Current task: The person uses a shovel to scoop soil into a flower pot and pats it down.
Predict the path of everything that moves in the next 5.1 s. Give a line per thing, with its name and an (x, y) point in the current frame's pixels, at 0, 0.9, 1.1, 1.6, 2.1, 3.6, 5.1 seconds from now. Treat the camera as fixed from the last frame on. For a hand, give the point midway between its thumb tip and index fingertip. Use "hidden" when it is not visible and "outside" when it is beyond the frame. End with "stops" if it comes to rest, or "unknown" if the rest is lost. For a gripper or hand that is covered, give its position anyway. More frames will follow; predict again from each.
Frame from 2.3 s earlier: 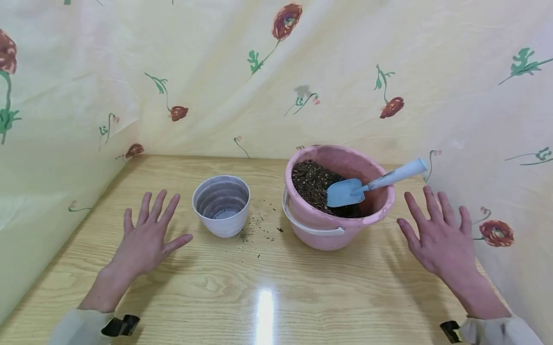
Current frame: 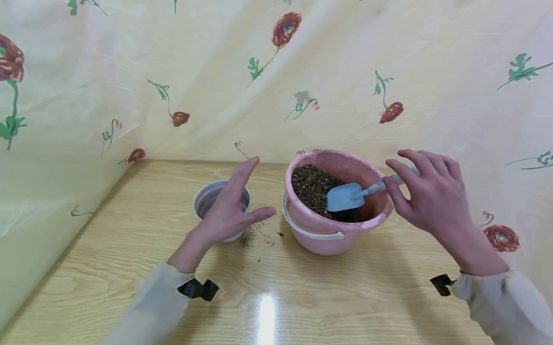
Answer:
small light-blue hand shovel: (371, 190) (371, 190) (371, 190) (372, 191) (370, 190) (371, 193) (360, 184)
left hand: (275, 183) (307, 182) (313, 180) stops
right hand: (398, 171) (385, 171) (386, 175) (382, 178) (379, 188) (385, 202) (373, 190)

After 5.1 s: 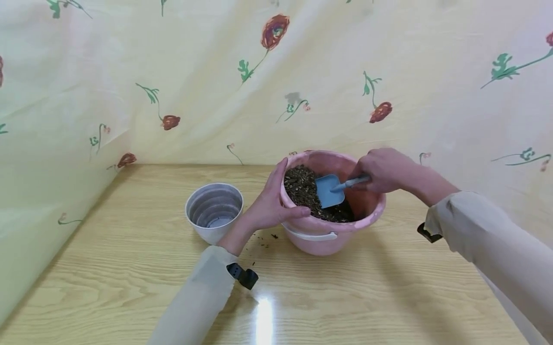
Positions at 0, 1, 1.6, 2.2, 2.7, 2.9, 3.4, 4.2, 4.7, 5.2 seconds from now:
small light-blue hand shovel: (351, 183) (342, 195) (339, 198) (332, 201) (332, 199) (333, 197) (334, 197) (334, 199) (338, 192) (344, 191)
right hand: (364, 189) (353, 202) (347, 203) (338, 205) (338, 203) (337, 201) (338, 201) (338, 203) (343, 197) (348, 195)

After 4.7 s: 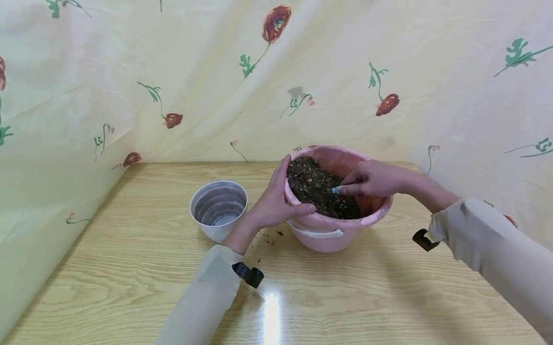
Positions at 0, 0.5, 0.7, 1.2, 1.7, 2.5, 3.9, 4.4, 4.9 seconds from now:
small light-blue hand shovel: (344, 189) (350, 187) (352, 186) (352, 180) (352, 175) (349, 169) (306, 169) (290, 172) (273, 175)
left hand: (310, 179) (310, 179) (310, 179) (310, 179) (311, 179) (300, 179) (264, 180) unknown
right hand: (349, 194) (354, 192) (358, 191) (362, 189) (366, 184) (360, 178) (307, 170) (294, 179) (276, 181)

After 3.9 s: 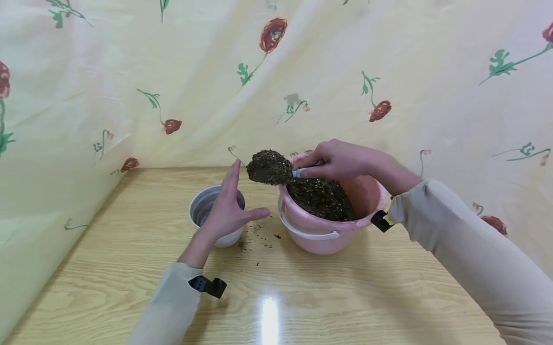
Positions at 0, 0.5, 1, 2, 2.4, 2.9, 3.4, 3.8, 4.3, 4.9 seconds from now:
small light-blue hand shovel: (303, 172) (287, 176) (271, 179) (255, 182) (252, 188) (249, 189) (245, 189) (243, 183) (246, 179) (255, 172)
right hand: (304, 174) (292, 182) (275, 185) (261, 190) (261, 194) (260, 195) (263, 194) (260, 183) (263, 184) (272, 177)

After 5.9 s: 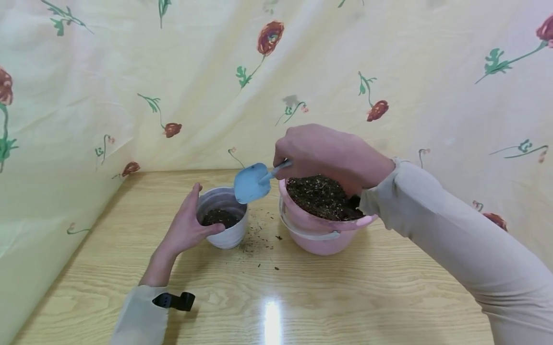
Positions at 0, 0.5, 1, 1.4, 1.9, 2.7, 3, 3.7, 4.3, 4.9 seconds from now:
small light-blue hand shovel: (272, 172) (284, 174) (296, 172) (309, 171) (335, 171) (353, 175) (358, 176) (365, 176) (353, 175) (341, 183)
left hand: (221, 203) (225, 201) (236, 200) (248, 196) (260, 196) (290, 188) (299, 184) (305, 184) unknown
right hand: (293, 177) (302, 179) (307, 173) (320, 171) (346, 176) (365, 181) (370, 181) (378, 181) (370, 177) (355, 186)

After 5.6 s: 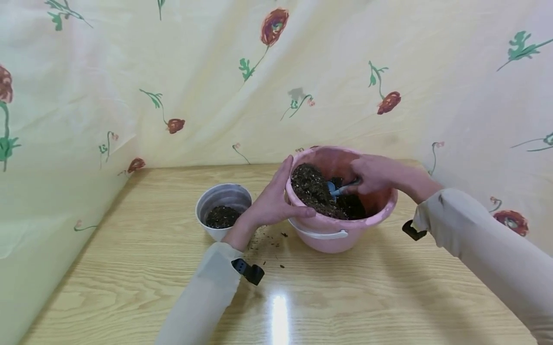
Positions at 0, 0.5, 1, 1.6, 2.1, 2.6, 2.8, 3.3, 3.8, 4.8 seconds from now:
right hand: (359, 191) (350, 197) (346, 199) (347, 199) (347, 198) (349, 197) (347, 197) (346, 201) (350, 204) (357, 191)

